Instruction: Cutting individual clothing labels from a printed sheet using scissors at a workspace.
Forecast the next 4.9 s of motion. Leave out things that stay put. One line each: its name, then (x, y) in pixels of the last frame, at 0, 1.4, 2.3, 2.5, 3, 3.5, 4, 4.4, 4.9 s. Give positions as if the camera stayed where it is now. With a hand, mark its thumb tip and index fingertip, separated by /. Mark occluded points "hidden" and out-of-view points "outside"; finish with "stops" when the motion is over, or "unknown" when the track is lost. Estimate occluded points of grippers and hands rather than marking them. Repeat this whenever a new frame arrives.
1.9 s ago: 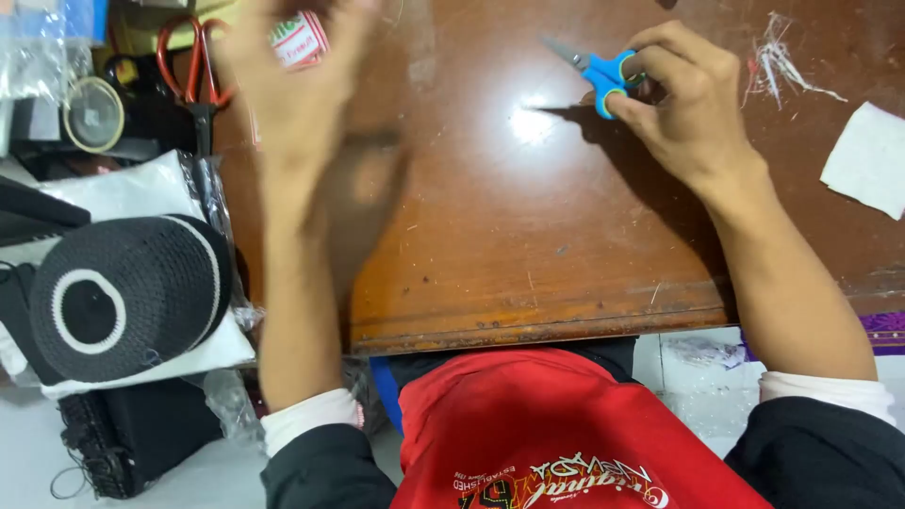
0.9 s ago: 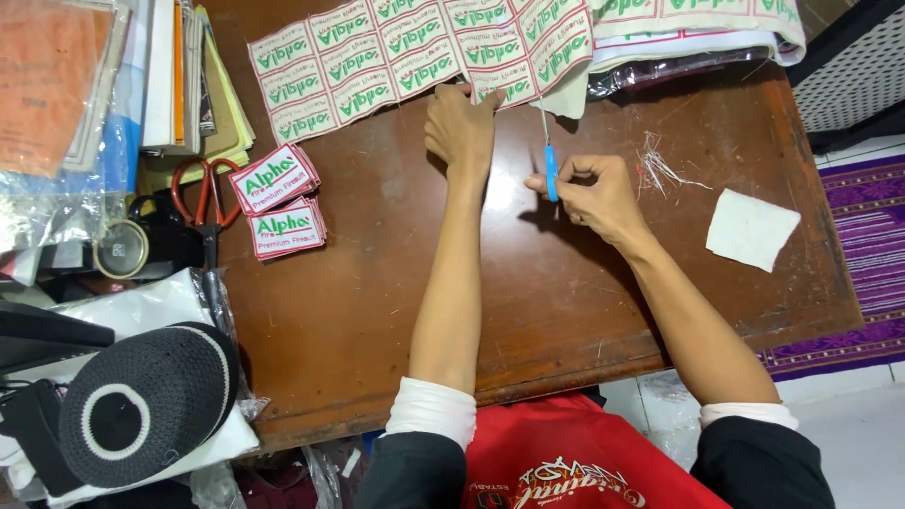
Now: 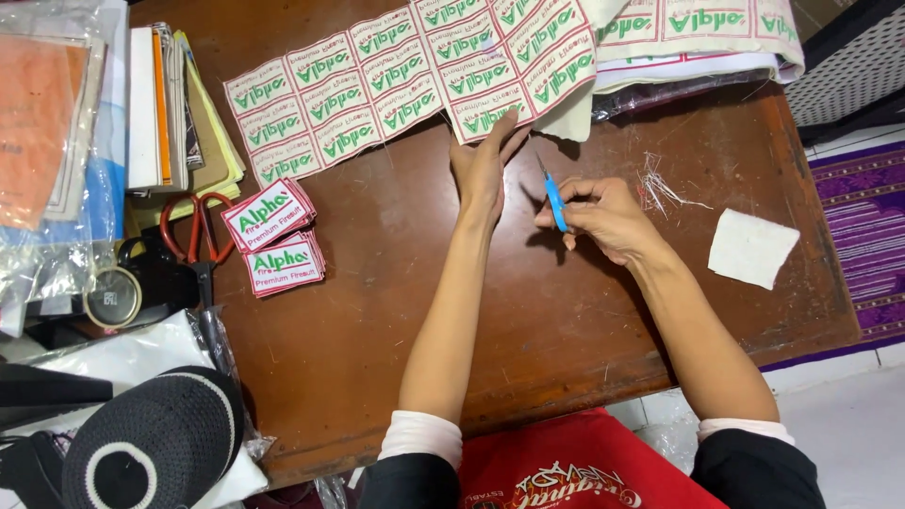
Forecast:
small blue-handled scissors: (552, 191) (549, 153) (555, 160) (558, 165) (577, 195) (562, 200) (568, 171) (568, 128) (640, 41)
sheet of printed Alpha labels: (424, 71) (417, 95) (428, 104) (426, 105) (422, 99) (422, 97) (426, 102) (433, 89) (485, 67)
left hand: (520, 108)/(487, 109) (522, 112)/(526, 104) (525, 120)/(509, 104) (525, 121)/(511, 105) (524, 117)/(513, 102) (523, 117)/(508, 101) (528, 120)/(525, 111) (529, 120)/(546, 116) (567, 116)/(559, 73)
right hand: (534, 221)/(550, 216) (534, 181)/(556, 191) (538, 187)/(565, 191) (541, 190)/(559, 198) (570, 227)/(603, 206) (566, 214)/(584, 211) (559, 200)/(570, 184) (552, 163)/(562, 139) (602, 73)/(627, 72)

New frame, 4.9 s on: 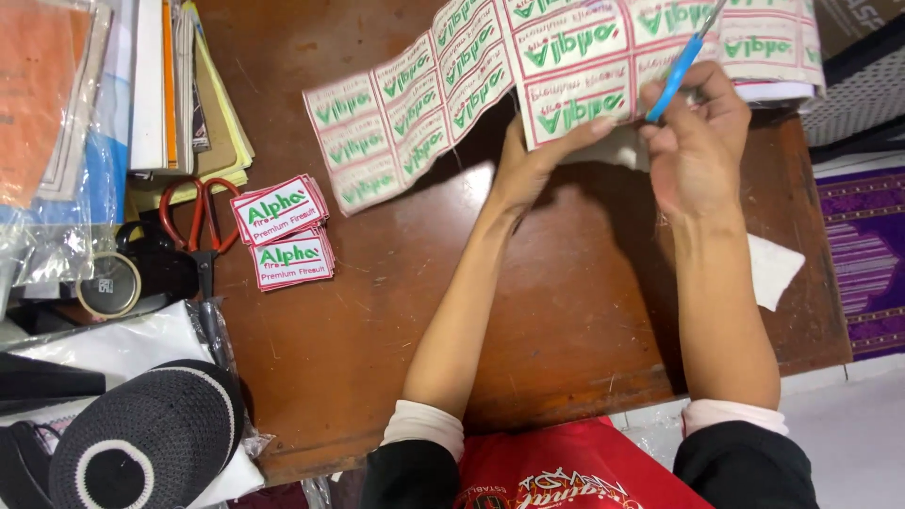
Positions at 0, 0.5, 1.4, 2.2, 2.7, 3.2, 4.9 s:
small blue-handled scissors: (686, 59) (799, 44) (575, 222) (539, 272) (773, 162) (801, 97) (708, 83)
sheet of printed Alpha labels: (523, 71) (600, 50) (605, 97) (613, 124) (620, 117) (621, 125) (582, 174)
left hand: (605, 129)/(597, 84) (455, 131)/(468, 118) (490, 165)/(476, 157) (506, 214)/(488, 200) (445, 208)/(450, 198) (488, 236)/(473, 222) (429, 146)/(425, 155)
right hand: (643, 88)/(669, 90) (771, 44)/(800, 55) (563, 243)/(570, 234) (526, 297)/(530, 296) (738, 157)/(750, 181) (760, 105)/(811, 124) (676, 61)/(715, 71)

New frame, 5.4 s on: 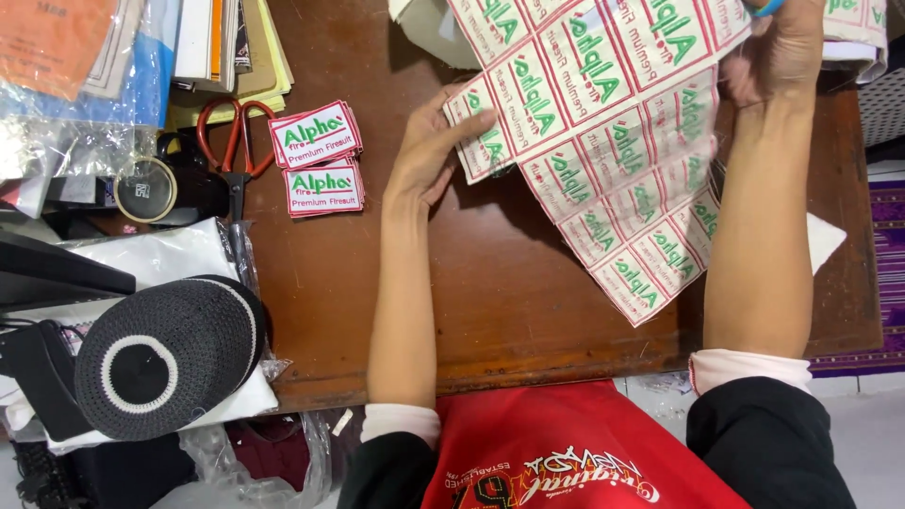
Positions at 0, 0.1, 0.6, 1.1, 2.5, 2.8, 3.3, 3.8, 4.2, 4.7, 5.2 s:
small blue-handled scissors: (754, 8) (750, 5) (680, 56) (552, 204) (553, 189) (554, 190) (559, 205) (558, 208) (559, 211) stops
sheet of printed Alpha labels: (608, 113) (603, 112) (599, 130) (596, 129) (583, 126) (576, 122) (578, 115) (580, 124) stops
left hand: (499, 120)/(487, 91) (497, 132)/(473, 93) (498, 125)/(489, 103) (508, 140)/(487, 109) (517, 162)/(489, 116) (517, 161)/(492, 115) (522, 156)/(505, 114) (523, 167)/(505, 121) stops

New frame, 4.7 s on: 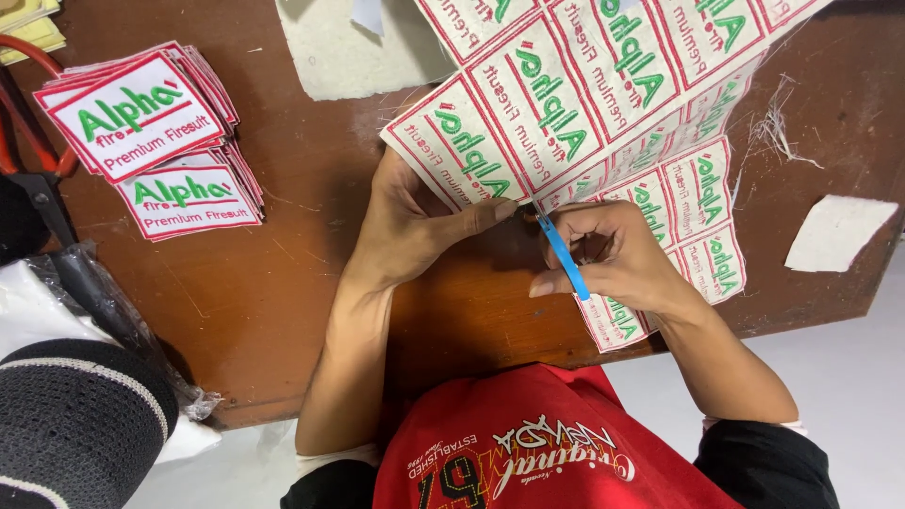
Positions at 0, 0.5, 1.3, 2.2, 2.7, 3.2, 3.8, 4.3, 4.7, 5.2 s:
left hand: (511, 204)/(476, 116) (509, 208)/(471, 115) (511, 211)/(470, 109) (514, 211)/(497, 132) (516, 214)/(494, 138) (514, 213)/(490, 140) (514, 212)/(490, 138) (512, 213)/(482, 126) (513, 214)/(487, 140) (513, 214)/(489, 147)

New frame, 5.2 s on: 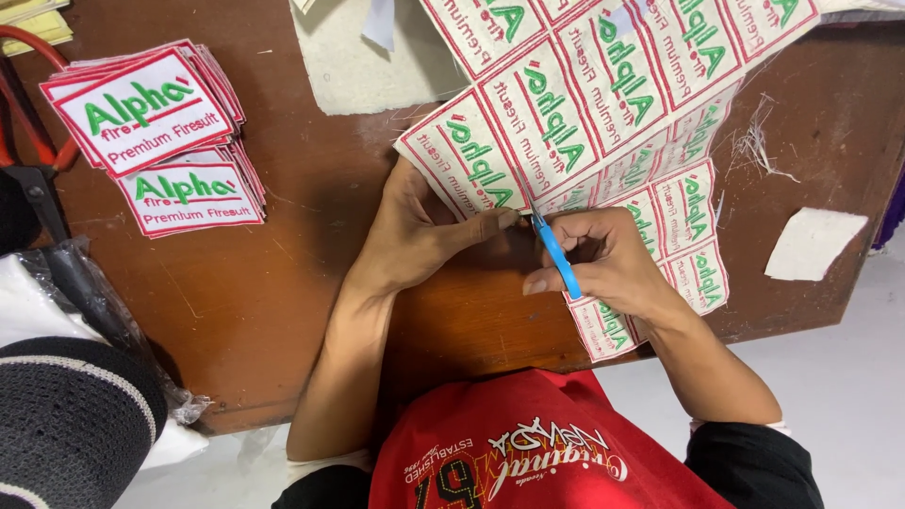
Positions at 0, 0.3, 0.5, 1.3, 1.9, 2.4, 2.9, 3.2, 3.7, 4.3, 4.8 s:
right hand: (520, 287)/(558, 280) (521, 283)/(559, 278) (521, 286)/(564, 280) (518, 282)/(559, 278) (518, 280)/(571, 274) (518, 277)/(562, 273) (514, 274)/(558, 274) (515, 277)/(565, 271) (516, 274)/(560, 272) (513, 272)/(550, 271) (513, 268)/(549, 268)

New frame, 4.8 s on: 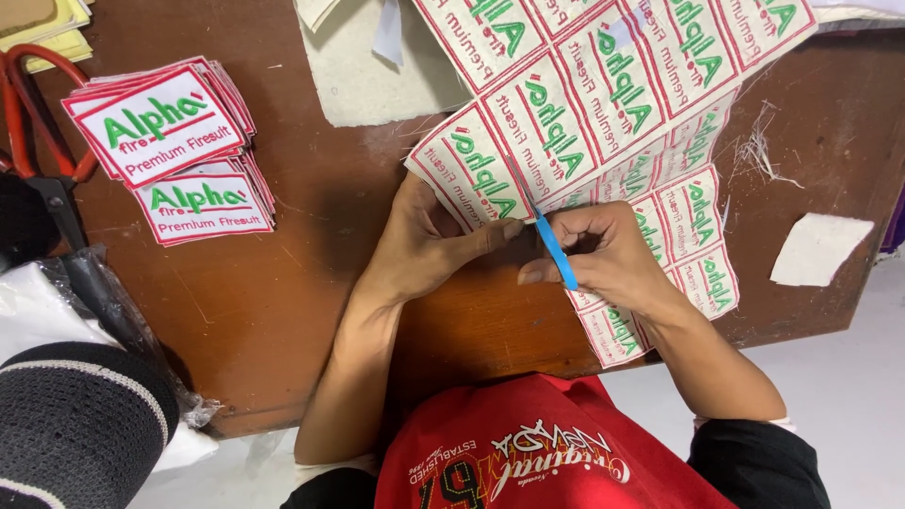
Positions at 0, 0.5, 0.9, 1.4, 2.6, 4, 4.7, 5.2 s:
left hand: (517, 231)/(491, 158) (513, 229)/(489, 154) (515, 230)/(491, 159) (512, 232)/(489, 167) (517, 239)/(498, 175) (509, 183)/(503, 193) stops

